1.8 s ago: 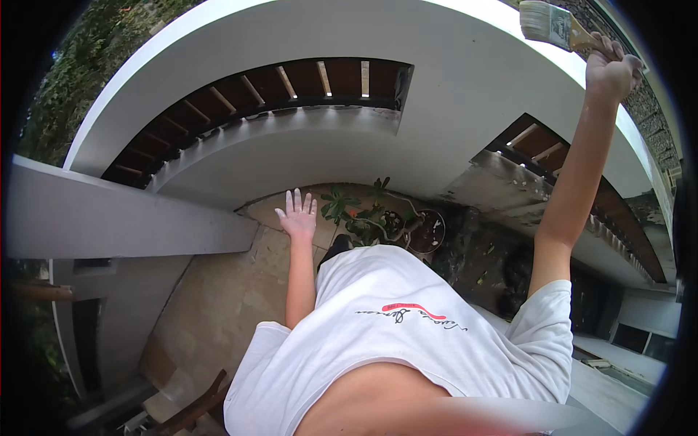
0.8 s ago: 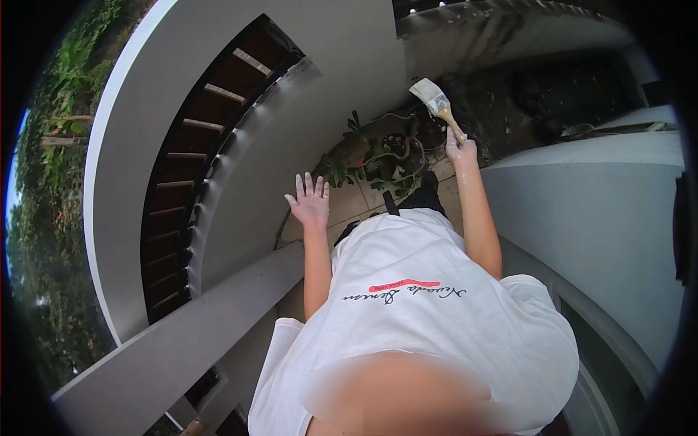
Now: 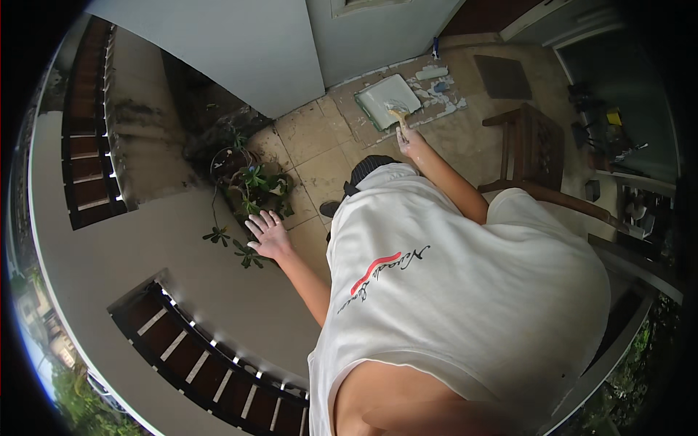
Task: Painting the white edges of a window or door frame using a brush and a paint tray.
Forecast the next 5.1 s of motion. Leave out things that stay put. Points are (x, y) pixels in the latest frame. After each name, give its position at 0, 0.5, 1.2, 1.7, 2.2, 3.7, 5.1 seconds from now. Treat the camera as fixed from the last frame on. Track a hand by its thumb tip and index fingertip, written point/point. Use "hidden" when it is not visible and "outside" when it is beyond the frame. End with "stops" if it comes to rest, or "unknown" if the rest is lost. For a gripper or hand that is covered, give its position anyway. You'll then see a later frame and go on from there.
wide paintbrush with wooden handle: (398, 112) (449, 122) (437, 102) (424, 89) stops
left hand: (246, 244)/(246, 220) (298, 167)/(301, 147) (381, 172)/(385, 178) (393, 144)/(392, 152) (468, 43)/(459, 37) (567, 136)/(563, 143) (502, 15)/(499, 16)
right hand: (405, 123)/(400, 123) (454, 133)/(450, 133) (444, 108)/(443, 113) (443, 141)/(441, 149) (483, 59)/(467, 49) (603, 174)/(594, 142) (566, 44)/(558, 32)

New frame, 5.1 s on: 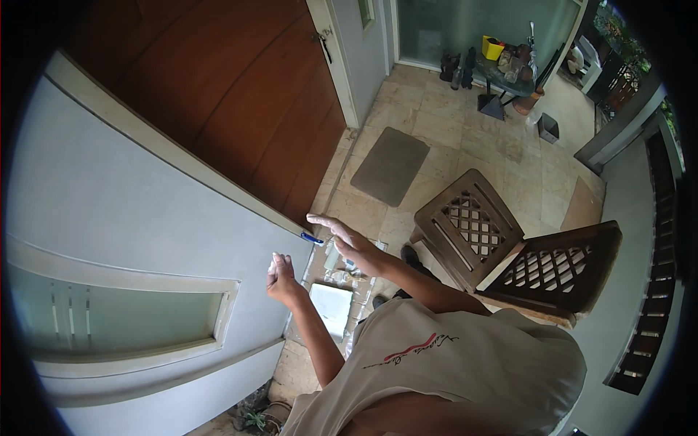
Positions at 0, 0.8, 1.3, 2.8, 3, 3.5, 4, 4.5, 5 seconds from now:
left hand: (276, 258)/(278, 257) (344, 187)/(331, 185) (300, 230)/(291, 228) (229, 319)/(213, 298) (251, 315)/(227, 293) (277, 314)/(263, 299) (334, 297)/(343, 289) (372, 303)/(377, 298) (369, 326)/(375, 323)
right hand: (332, 241)/(315, 219) (320, 227)/(291, 195) (313, 273)/(280, 248) (270, 300)/(256, 290) (273, 307)/(255, 298) (306, 310)/(285, 303) (337, 285)/(329, 293) (352, 287)/(350, 289) (360, 298)/(362, 301)

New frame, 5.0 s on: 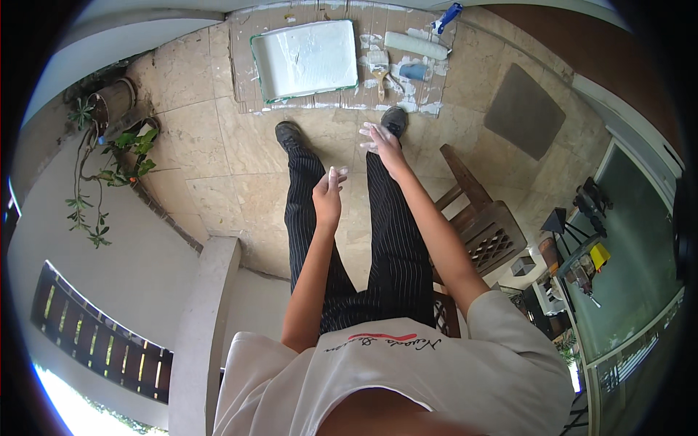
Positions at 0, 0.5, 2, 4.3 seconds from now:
narrow white paint-covered brush: (417, 92) (420, 86) (330, 67) hidden
left hand: (335, 172)/(341, 170) (339, 158)/(338, 153) (342, 148)/(340, 142) unknown
right hand: (374, 128)/(365, 126) (409, 87)/(414, 85) (332, 75)/(337, 71) unknown

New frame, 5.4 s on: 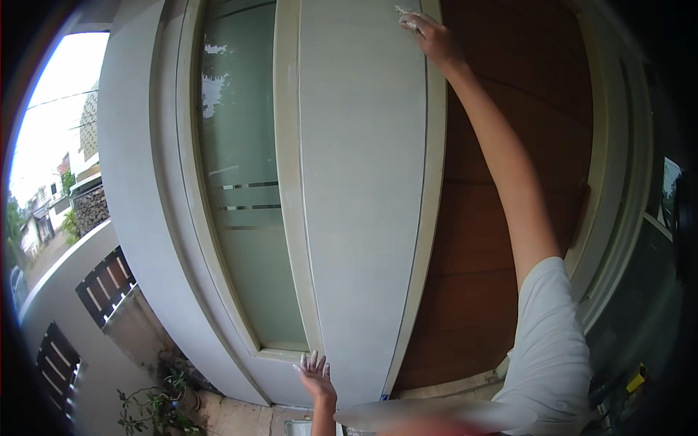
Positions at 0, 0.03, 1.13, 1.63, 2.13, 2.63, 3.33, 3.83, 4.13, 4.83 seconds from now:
narrow white paint-covered brush: (408, 17) (404, 23) (416, 85) (393, 27) (361, 48) (358, 20) (403, 22) (397, 119) (393, 181) (390, 232)
left hand: (294, 365)/(305, 353) (293, 367)/(304, 355) (299, 373)/(310, 363) (285, 378)/(296, 365) (277, 382)/(288, 370) (268, 386)/(278, 373) (273, 388)/(284, 375) unknown
right hand: (406, 30)/(404, 20) (406, 35)/(404, 26) (421, 101)/(422, 92) (398, 43)/(398, 31) (365, 57)/(369, 48) (354, 27)/(359, 19) (404, 30)/(405, 23) (402, 146)/(405, 141) (400, 199)/(402, 196) (397, 260)/(396, 260)

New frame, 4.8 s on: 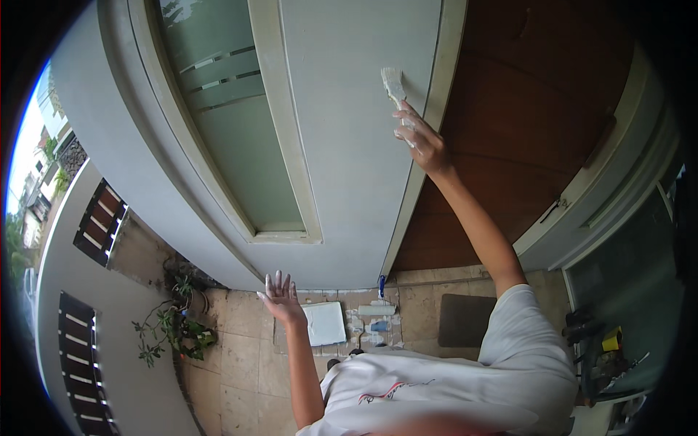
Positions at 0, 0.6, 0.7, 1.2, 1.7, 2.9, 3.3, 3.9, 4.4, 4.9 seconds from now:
narrow white paint-covered brush: (398, 96) (389, 271) (389, 282) (379, 330) (365, 306) (343, 332) (346, 337) (342, 323) (340, 330) (298, 297)
right hand: (406, 130)/(405, 129) (414, 261)/(411, 261) (415, 273)/(412, 274) (384, 322)/(382, 323) (365, 314)/(360, 319) (347, 339)/(338, 340) (350, 341)/(352, 349) (340, 328)/(344, 328) (344, 331)/(345, 336) (309, 303)/(301, 305)

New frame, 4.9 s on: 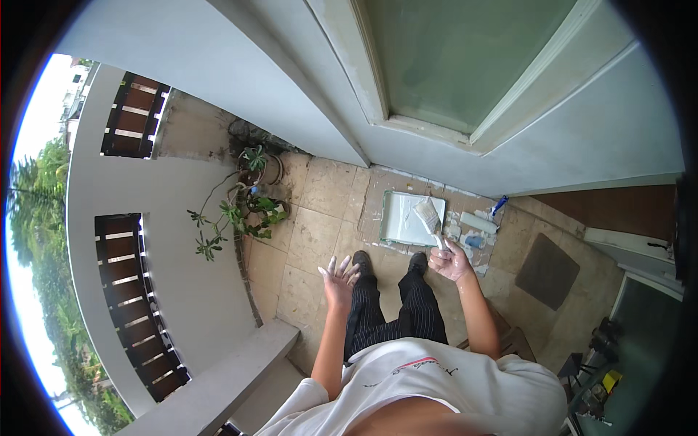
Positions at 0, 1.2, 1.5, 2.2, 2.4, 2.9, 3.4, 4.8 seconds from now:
narrow white paint-covered brush: (433, 225) outside outside outside outside outside outside outside
left hand: (318, 269)/(333, 258) (230, 237)/(246, 218) (230, 251)/(244, 231) (237, 254)/(252, 235) (237, 251)/(251, 232) (236, 261)/(250, 242) stops
right hand: (447, 238)/(435, 238) (316, 37)/(321, 16) outside outside outside outside outside (342, 0)/outside

